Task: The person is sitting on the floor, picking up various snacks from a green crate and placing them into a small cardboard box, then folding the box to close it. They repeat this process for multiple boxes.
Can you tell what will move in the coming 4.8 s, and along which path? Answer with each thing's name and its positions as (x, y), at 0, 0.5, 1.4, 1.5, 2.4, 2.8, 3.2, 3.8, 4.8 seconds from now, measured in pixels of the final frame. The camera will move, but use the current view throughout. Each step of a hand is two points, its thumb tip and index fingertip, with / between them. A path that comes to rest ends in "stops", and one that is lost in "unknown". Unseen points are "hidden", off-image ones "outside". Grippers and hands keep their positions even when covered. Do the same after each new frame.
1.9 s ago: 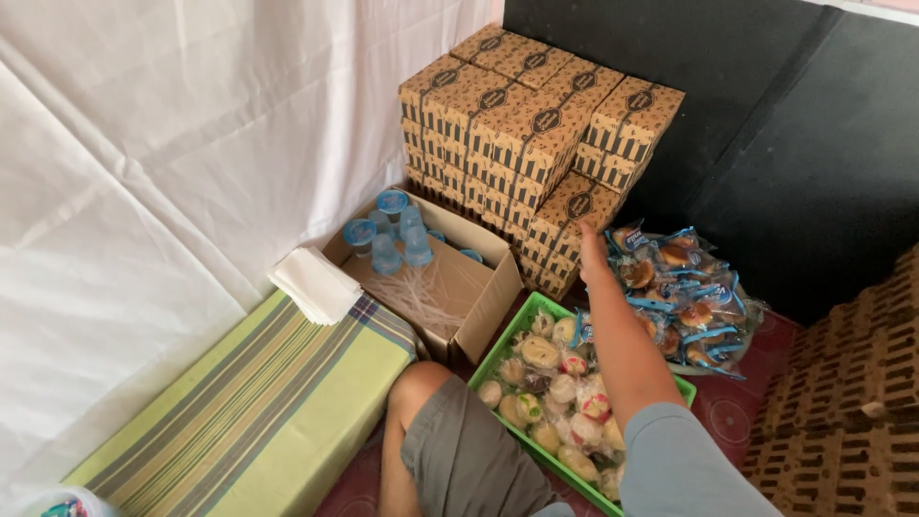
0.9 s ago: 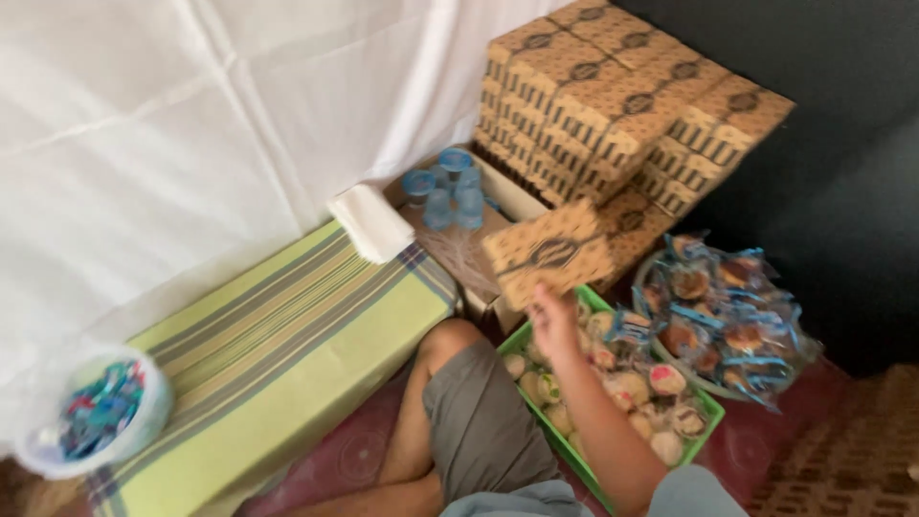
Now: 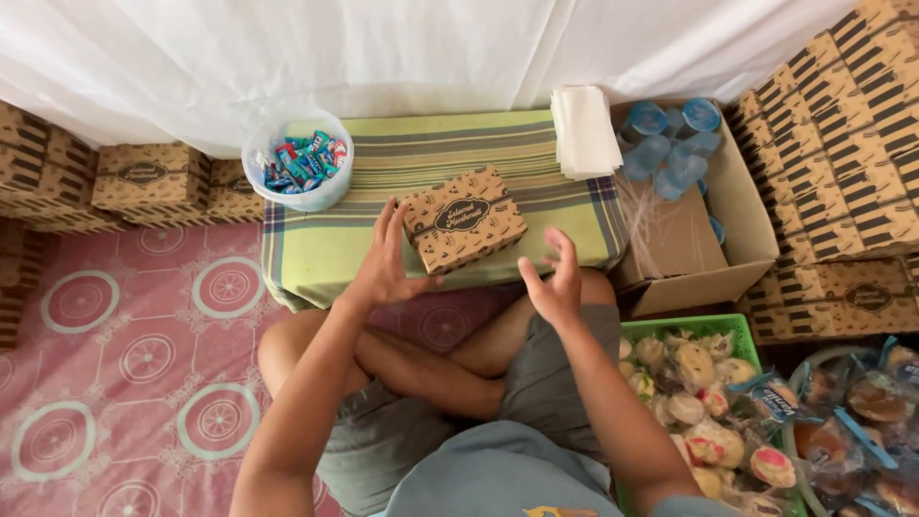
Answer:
small patterned cardboard snack box: (462, 221) (453, 219) (447, 203) (447, 207) (446, 206) stops
left hand: (444, 286)/(405, 202) (396, 195)/(400, 187) (393, 190)/(398, 192) (396, 191)/(397, 196) (382, 169)/(378, 139) (386, 174)/(383, 144) (395, 173)/(397, 179) (422, 178)/(383, 143) (426, 185)/(426, 190)
right hand: (520, 262)/(552, 233) (491, 262)/(516, 227) (494, 178)/(488, 174) (489, 180)/(485, 180) (511, 157)/(511, 123) (510, 155)/(512, 128) (508, 153)/(510, 121) (451, 192)/(448, 185) (464, 184)/(460, 180)

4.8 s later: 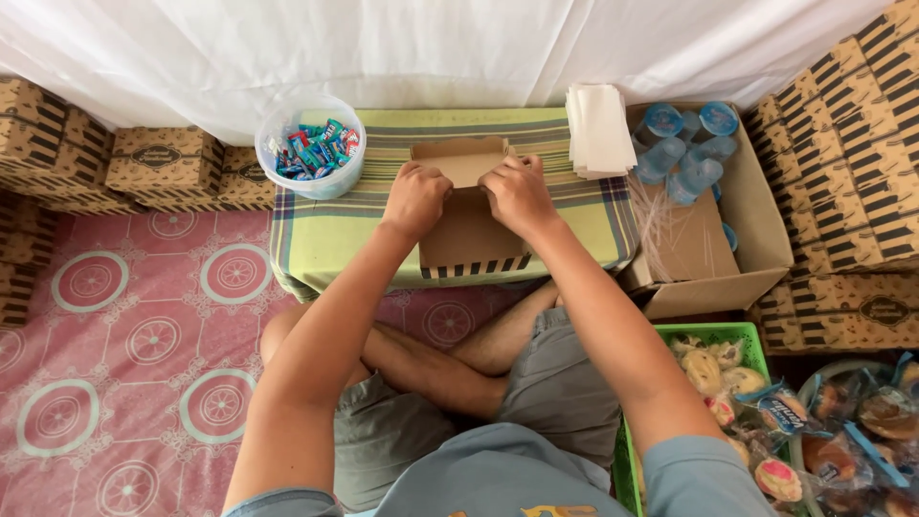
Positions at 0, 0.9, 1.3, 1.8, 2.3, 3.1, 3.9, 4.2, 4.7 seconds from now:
white paper napkin: (600, 128) (600, 128) (600, 128) (600, 128) (600, 128) (618, 122) (616, 121) (656, 127) (559, 203)
left hand: (447, 188)/(446, 192) (422, 184)/(418, 184) (420, 182)/(406, 170) (425, 202)/(411, 186) (425, 260)/(416, 234) (430, 256)/(421, 230) (430, 253)/(418, 229) (427, 250)/(414, 225) (469, 268)/(512, 257)
right hand: (486, 188)/(482, 184) (510, 175)/(518, 163) (524, 174)/(528, 157) (535, 191)/(542, 165) (671, 225)/(681, 214) (632, 165)/(633, 159) (648, 142)/(647, 140) (686, 128)/(681, 125) (580, 262)/(580, 255)

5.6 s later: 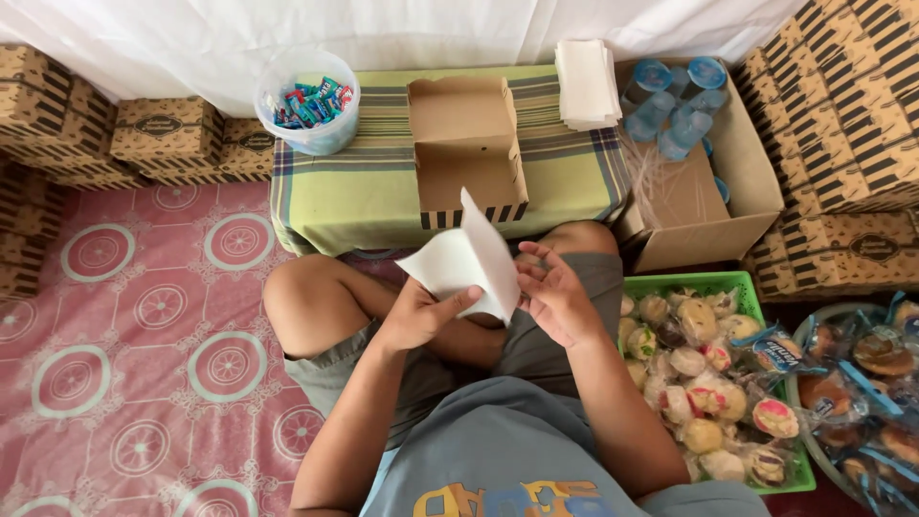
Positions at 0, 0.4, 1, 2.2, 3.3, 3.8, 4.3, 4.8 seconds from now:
white paper napkin: (467, 263) (486, 270) (495, 274) (500, 268) (483, 273) (488, 249) (499, 284) (494, 276)
left hand: (480, 289)/(481, 288) (475, 294)/(470, 294) (451, 273)/(459, 274) (435, 271)/(459, 246) (460, 279)/(462, 264) (515, 313)/(450, 245) (425, 274)/(464, 254) (483, 282)/(472, 262)
right hand: (525, 273)/(527, 243) (547, 286)/(526, 270) (536, 274)/(527, 264) (552, 260)/(536, 240) (512, 269)/(511, 254) (517, 263)/(509, 263) (512, 275)/(510, 283) (533, 272)/(518, 261)

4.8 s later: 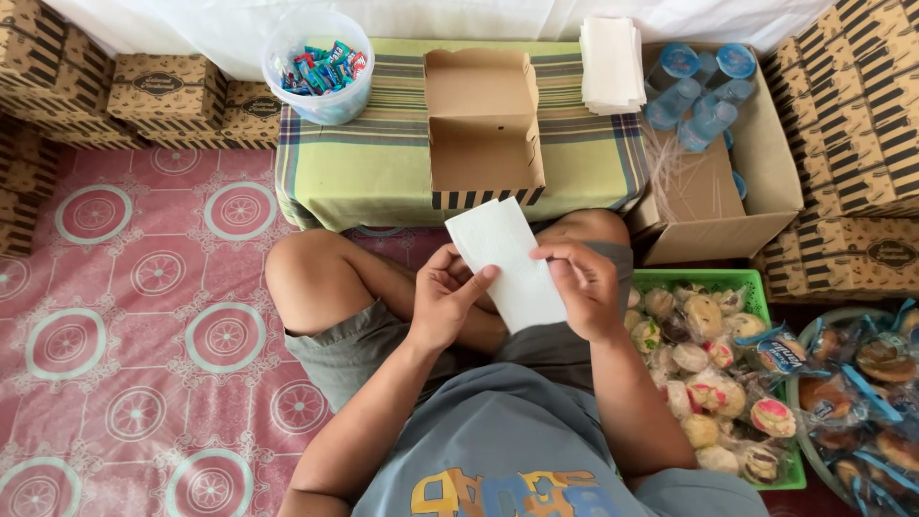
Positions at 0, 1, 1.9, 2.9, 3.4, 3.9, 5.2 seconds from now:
white paper napkin: (507, 266) (505, 259) (516, 253) (515, 244) (514, 244) (493, 241) (489, 277)
left hand: (496, 271)/(486, 250) (488, 283)/(481, 222) (477, 282)/(516, 247) (492, 270)/(481, 241) (490, 254)/(480, 252) (472, 255)/(493, 256) (500, 281)/(487, 237)
right hand: (549, 264)/(534, 252) (535, 253)/(535, 253) (544, 237)/(550, 237) (576, 224)/(581, 226) (565, 232)/(569, 233) (492, 269)/(496, 257) (506, 256)/(512, 256)

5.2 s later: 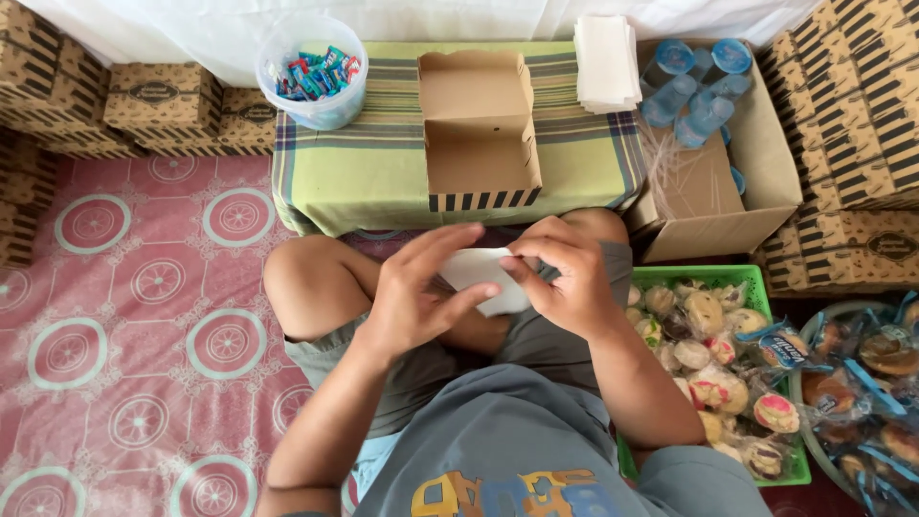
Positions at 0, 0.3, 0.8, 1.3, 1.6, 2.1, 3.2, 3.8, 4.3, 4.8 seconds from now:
white paper napkin: (485, 277) (494, 274) (470, 251) (481, 268) (469, 260) (479, 277) (512, 259) (551, 222) (537, 253) (549, 243)
left hand: (496, 281)/(482, 237) (494, 244)/(499, 238) (463, 206)/(465, 207) (484, 226)/(487, 222) (476, 216)/(478, 214) (493, 232)/(501, 224) (493, 246)/(480, 199) (462, 262)/(462, 229) (515, 258)/(516, 215) (471, 287)/(474, 241)
right hand: (501, 256)/(508, 256) (502, 249)/(504, 249) (513, 258)/(517, 260) (487, 252)/(494, 228) (495, 250)/(497, 248) (488, 273)/(498, 244) (501, 227)/(498, 228) (586, 189)/(589, 192) (525, 230)/(522, 232) (556, 221)/(554, 222)

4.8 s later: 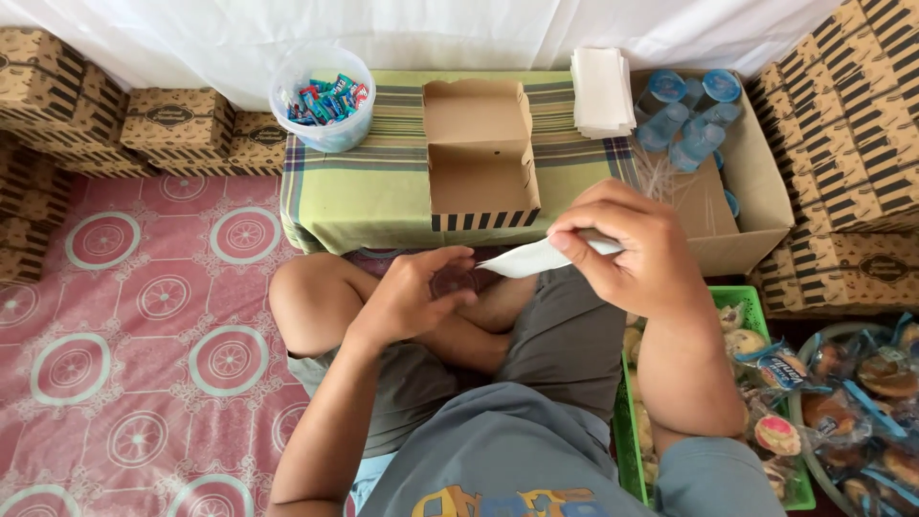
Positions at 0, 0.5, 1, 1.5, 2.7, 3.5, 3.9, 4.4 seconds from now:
white paper napkin: (546, 256) (494, 259) (481, 268) (473, 262) (471, 258) (487, 186) (489, 190) (481, 194)
left hand: (472, 299)/(475, 255) (502, 266)/(489, 264) (475, 255)/(473, 259) (432, 254)/(441, 252) (452, 265)/(455, 264) (454, 205)/(423, 172) (468, 220)/(439, 184) (500, 271)/(468, 238)
right hand: (552, 234)/(550, 235) (492, 272)/(510, 249) (502, 287)/(513, 235) (518, 255)/(519, 244) (513, 242)/(522, 239) (509, 153)/(506, 141) (489, 159)/(489, 149) (484, 173)/(489, 165)

